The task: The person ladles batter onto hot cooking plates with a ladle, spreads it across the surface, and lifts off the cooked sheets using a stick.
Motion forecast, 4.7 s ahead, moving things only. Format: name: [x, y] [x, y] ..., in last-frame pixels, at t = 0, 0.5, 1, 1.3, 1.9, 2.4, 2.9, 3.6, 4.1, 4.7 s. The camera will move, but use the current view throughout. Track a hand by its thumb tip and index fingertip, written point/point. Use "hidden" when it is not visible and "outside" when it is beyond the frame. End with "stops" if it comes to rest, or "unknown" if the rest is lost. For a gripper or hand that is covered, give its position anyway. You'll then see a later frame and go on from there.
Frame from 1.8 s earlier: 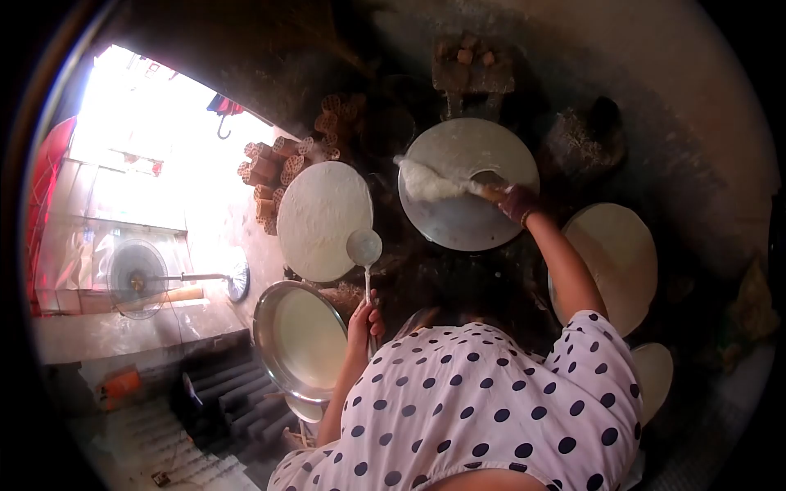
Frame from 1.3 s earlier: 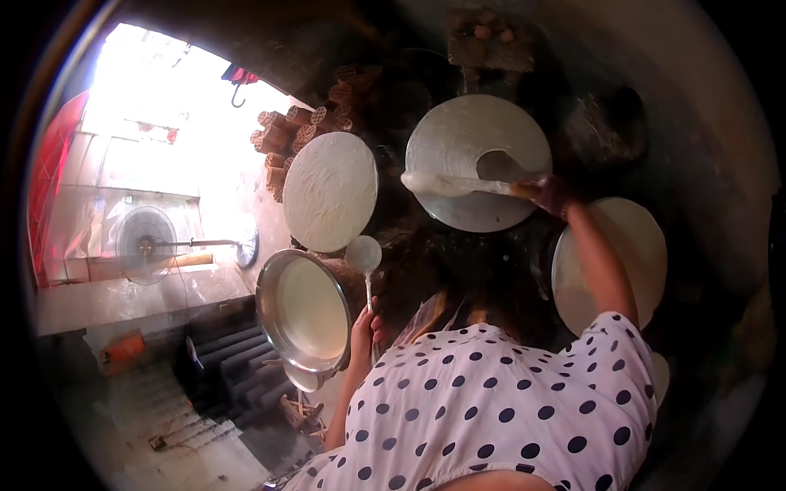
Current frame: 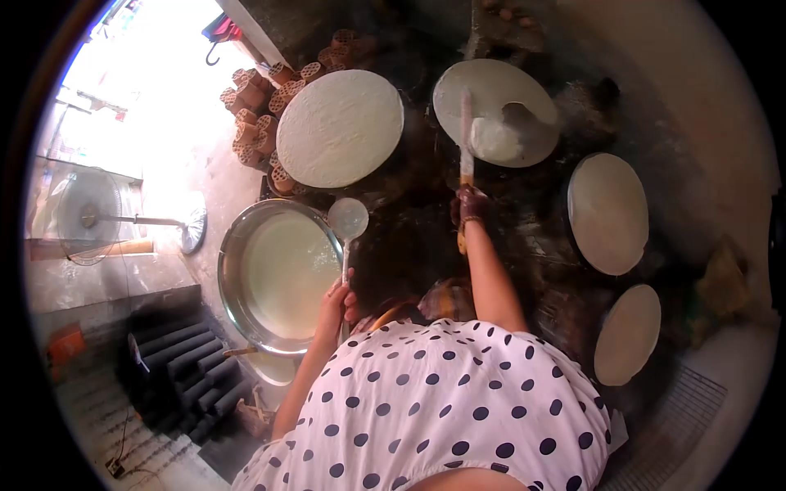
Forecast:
metal ladle: [348, 230] [378, 214] [418, 184] [434, 171] [445, 169] [484, 119] [490, 93] [503, 209] [593, 198] [602, 249]
long flat spreading stick: [467, 157] [485, 172] [512, 172] [552, 147] [537, 151] [538, 156] [555, 154] [469, 236] [644, 270] [655, 318]
left hand: [345, 285]/[352, 271] [367, 270]/[375, 256] [405, 243]/[413, 230] [419, 227]/[427, 214] [426, 222]/[434, 211] [471, 151]/[475, 149] [476, 143]/[487, 139] [459, 240]/[469, 233] [562, 244]/[561, 230] [573, 260]/[578, 262]
right hand: [462, 187]/[460, 193] [490, 200]/[487, 209] [525, 205]/[521, 214] [553, 155]/[547, 164] [541, 178]/[543, 175] [553, 198]/[555, 186] [553, 180]/[549, 179] [495, 276]/[502, 267] [623, 301]/[628, 307] [649, 331]/[646, 337]

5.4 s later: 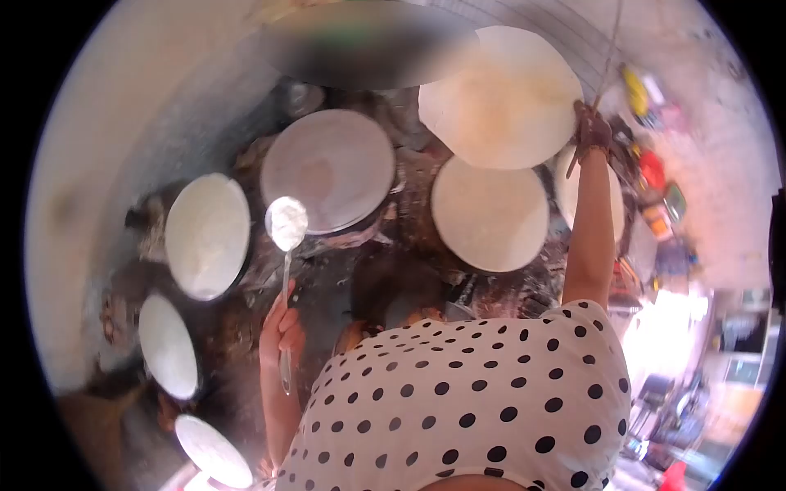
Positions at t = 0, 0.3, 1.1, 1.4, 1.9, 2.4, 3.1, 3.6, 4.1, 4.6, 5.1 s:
metal ladle: [287, 237] [398, 210] [350, 376] outside [366, 488] outside outside [296, 403] [347, 160] [338, 125] [250, 138]
long flat spreading stick: [605, 74] [566, 142] [366, 388] [317, 433] [367, 486] outside outside [353, 373] [417, 173] [376, 156] [348, 156]
thin round cooked sheet: [501, 98] [598, 173] [585, 195] stops
left hand: [282, 304]/[291, 285] [380, 270]/[392, 255] [390, 435]/[384, 413] outside [384, 488]/[384, 486] outside outside [323, 435]/[321, 418] [342, 191]/[346, 194] [331, 159]/[325, 151] [249, 186]/[247, 173]
right hand: [577, 103]/[583, 113] [631, 217]/[625, 216] [532, 261]/[530, 256] [363, 428]/[362, 423] [366, 483]/[364, 476] outside outside [411, 384]/[403, 375] [462, 232]/[461, 213] [385, 194]/[390, 186] [362, 196]/[368, 185]

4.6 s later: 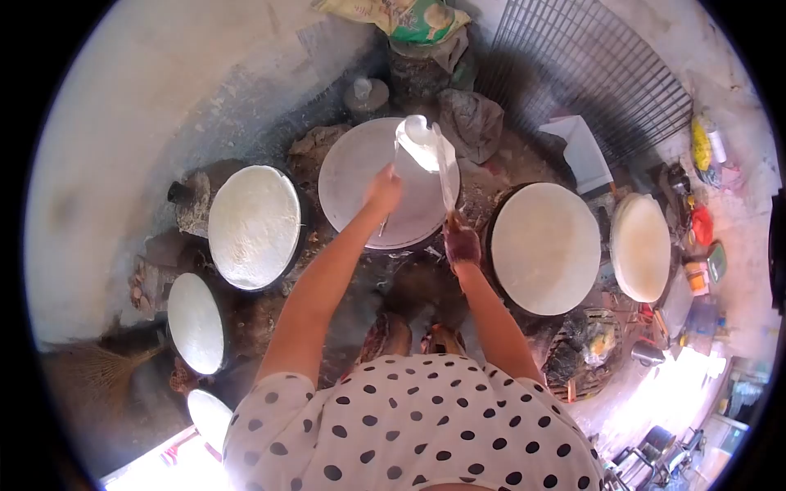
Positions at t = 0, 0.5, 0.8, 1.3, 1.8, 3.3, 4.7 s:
metal ladle: [409, 139] [312, 140] [292, 195] [288, 229] [292, 250] [297, 264] [292, 332]
long flat spreading stick: [445, 178] [415, 172] [421, 174] [415, 163] [402, 157] [386, 154] [351, 221]
left hand: [397, 175]/[391, 163] [306, 192]/[305, 177] [283, 253]/[292, 239] [285, 286]/[294, 272] [297, 308]/[304, 293] [310, 319]/[314, 303] [308, 379]/[312, 365]
right hand: [449, 220]/[454, 211] [424, 218]/[431, 207] [420, 207]/[428, 197] [427, 195]/[427, 187] [421, 190]/[427, 181] [424, 178]/[420, 167] [377, 260]/[381, 265]

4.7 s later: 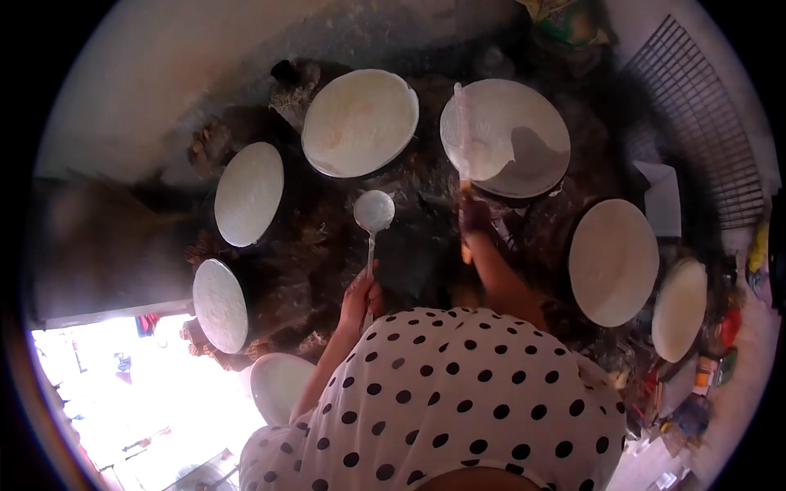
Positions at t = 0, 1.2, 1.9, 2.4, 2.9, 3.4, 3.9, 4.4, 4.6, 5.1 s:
metal ladle: [373, 221] [368, 222] [412, 201] [422, 201] [493, 144] [490, 120] [416, 178] [267, 217] [234, 235] [254, 250]
long flat spreading stick: [464, 153] [537, 186] [541, 145] [553, 185] [542, 173] [555, 166] [507, 209] [342, 167] [277, 179] [289, 170]
left hand: [367, 276]/[376, 264] [361, 278]/[370, 264] [400, 257]/[410, 245] [406, 254]/[411, 243] [476, 177]/[480, 180] [479, 168]/[490, 163] [401, 216]/[413, 211] [279, 260]/[285, 246] [262, 280]/[264, 265] [272, 279]/[274, 268]
right hand: [473, 198]/[472, 206] [536, 232]/[537, 237] [555, 187]/[553, 187] [547, 199]/[545, 197] [552, 221]/[555, 210] [546, 199]/[541, 192] [528, 224]/[533, 210] [390, 189]/[402, 183] [311, 177]/[314, 166] [316, 168]/[325, 160]

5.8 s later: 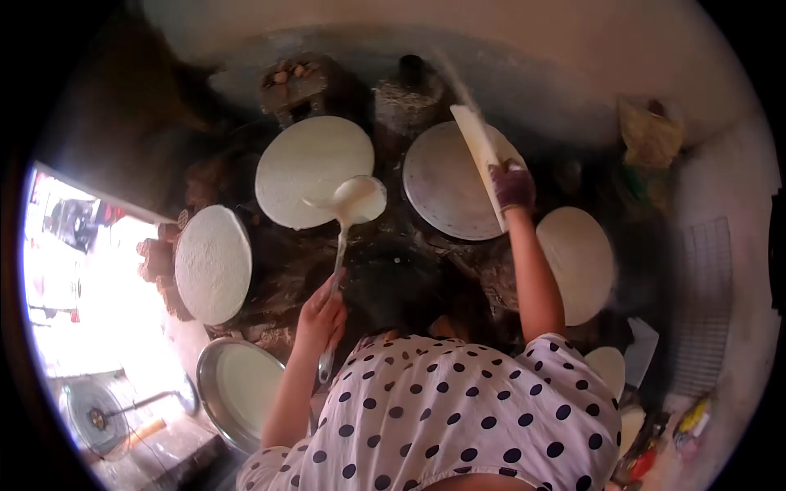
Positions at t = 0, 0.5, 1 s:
metal ladle: [356, 210] [564, 284] [600, 375]
long flat spreading stick: [472, 110] [697, 428] [591, 482]
thin round cooked sheet: [480, 162] [686, 360] [617, 443]
left hand: [339, 293]/[344, 274] [516, 321]/[526, 313] [573, 395]/[576, 390]
right hand: [495, 166]/[506, 168] [684, 416]/[675, 422] [595, 465]/[592, 462]

